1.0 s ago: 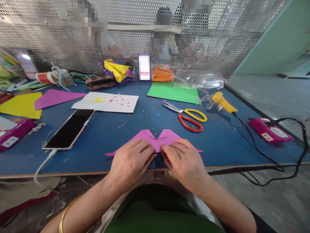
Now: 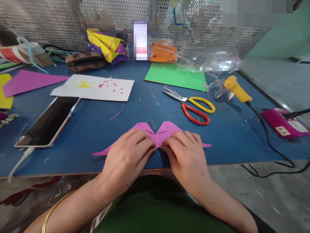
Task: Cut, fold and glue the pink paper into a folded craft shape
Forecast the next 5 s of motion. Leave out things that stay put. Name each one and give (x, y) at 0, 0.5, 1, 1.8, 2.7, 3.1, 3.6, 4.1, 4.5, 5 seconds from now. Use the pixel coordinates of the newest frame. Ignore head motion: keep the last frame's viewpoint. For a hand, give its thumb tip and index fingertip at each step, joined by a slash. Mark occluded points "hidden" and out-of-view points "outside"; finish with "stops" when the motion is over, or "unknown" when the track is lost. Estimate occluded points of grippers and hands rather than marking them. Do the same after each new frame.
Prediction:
left hand: (154, 145)/(156, 148) (153, 141)/(151, 148) (154, 141)/(153, 147) (157, 140)/(155, 146) (160, 143)/(159, 145) (172, 166)/(169, 148) (175, 168)/(171, 148) (175, 167)/(172, 146) (176, 166)/(173, 146) (179, 169)/(176, 146)
right hand: (167, 144)/(163, 149) (166, 143)/(165, 148) (168, 142)/(168, 147) (167, 141)/(166, 144) (174, 141)/(173, 144) (173, 141)/(173, 145) (175, 142)/(175, 146) (179, 142)/(180, 144) (181, 140)/(183, 144) (182, 141)/(184, 145)

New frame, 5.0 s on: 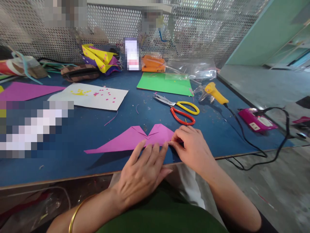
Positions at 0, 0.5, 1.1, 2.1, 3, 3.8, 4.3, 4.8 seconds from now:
left hand: (170, 166)/(166, 146) (172, 165)/(168, 145) (171, 164)/(170, 143) (170, 163)/(172, 143) (170, 163)/(173, 144) (170, 163)/(172, 144) (170, 164)/(169, 144) (160, 166)/(161, 149)
right hand: (172, 141)/(174, 145) (176, 140)/(177, 144) (176, 139)/(180, 144) (182, 138)/(183, 141) (185, 137)/(185, 140) (187, 137)/(183, 138) (180, 155)/(174, 142) (166, 161)/(163, 147)

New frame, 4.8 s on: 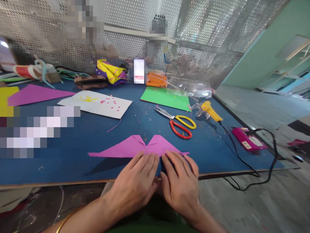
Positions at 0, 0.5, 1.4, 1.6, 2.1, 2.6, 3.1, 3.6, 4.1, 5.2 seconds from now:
left hand: (158, 176)/(160, 159) (154, 178)/(157, 160) (142, 154)/(141, 160) (141, 151)/(140, 156) (140, 150)/(137, 156) (135, 150)/(133, 156) (132, 151)/(130, 158) (132, 150)/(130, 157) (127, 150)/(126, 157) (124, 153)/(120, 159)
right hand: (164, 172)/(161, 157) (160, 172)/(156, 157) (152, 175)/(151, 158) (152, 175)/(151, 158) (147, 176)/(146, 158) (145, 175)/(145, 158) (144, 176)/(143, 158) (142, 177)/(141, 158) (140, 177)/(140, 158) (134, 178)/(135, 157)

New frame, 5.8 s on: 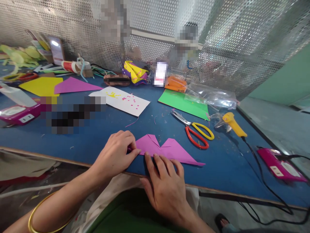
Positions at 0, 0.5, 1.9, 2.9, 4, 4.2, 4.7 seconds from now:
left hand: (138, 148)/(132, 153) (137, 148)/(132, 153) (134, 148)/(128, 153) (128, 147)/(126, 151) (130, 155)/(128, 159) (130, 155)/(128, 160) (129, 152)/(123, 157)
right hand: (144, 178)/(146, 155) (143, 176)/(145, 155) (137, 178)/(139, 155) (135, 176)/(137, 154) (141, 155)/(138, 161) (142, 154)/(139, 162) (143, 155)/(141, 162)

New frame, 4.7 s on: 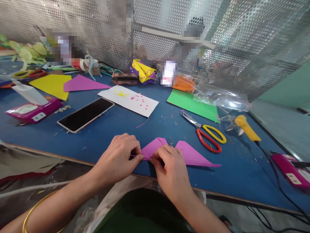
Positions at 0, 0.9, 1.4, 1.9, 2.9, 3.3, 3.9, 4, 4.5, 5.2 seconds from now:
left hand: (142, 153)/(136, 159) (142, 153)/(136, 157) (143, 153)/(136, 158) (141, 152)/(135, 158) (137, 152)/(132, 158) (133, 152)/(127, 159) (132, 152)/(128, 157) (131, 152)/(128, 158) (132, 155)/(136, 152) (141, 175)/(148, 162)
right hand: (156, 157)/(155, 164) (156, 165)/(149, 160) (147, 178)/(147, 157) (142, 183)/(146, 158) (141, 182)/(143, 158) (142, 180)/(143, 157) (145, 178)/(143, 157) (145, 177)/(143, 157) (145, 178)/(143, 158) (157, 179)/(156, 158)

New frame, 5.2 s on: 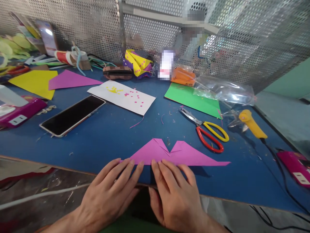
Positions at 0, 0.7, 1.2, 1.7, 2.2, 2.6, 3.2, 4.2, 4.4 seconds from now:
pink folded wing-shaped paper: (169, 156) (170, 156) (172, 146) (161, 130) (168, 132) stops
left hand: (135, 182)/(142, 167) (147, 185)/(146, 164) (138, 153)/(147, 152) outside (164, 136)/(169, 138) (161, 141)/(164, 139) (166, 156)/(169, 144) (175, 155)/(176, 142) (175, 154)/(175, 142)
right hand: (152, 187)/(151, 163) (164, 184)/(160, 164) (185, 156)/(178, 157) (176, 145)/(169, 143) (176, 140)/(173, 142) (175, 145)/(169, 140) (182, 153)/(175, 142) (194, 152)/(189, 142) (197, 152)/(192, 143)

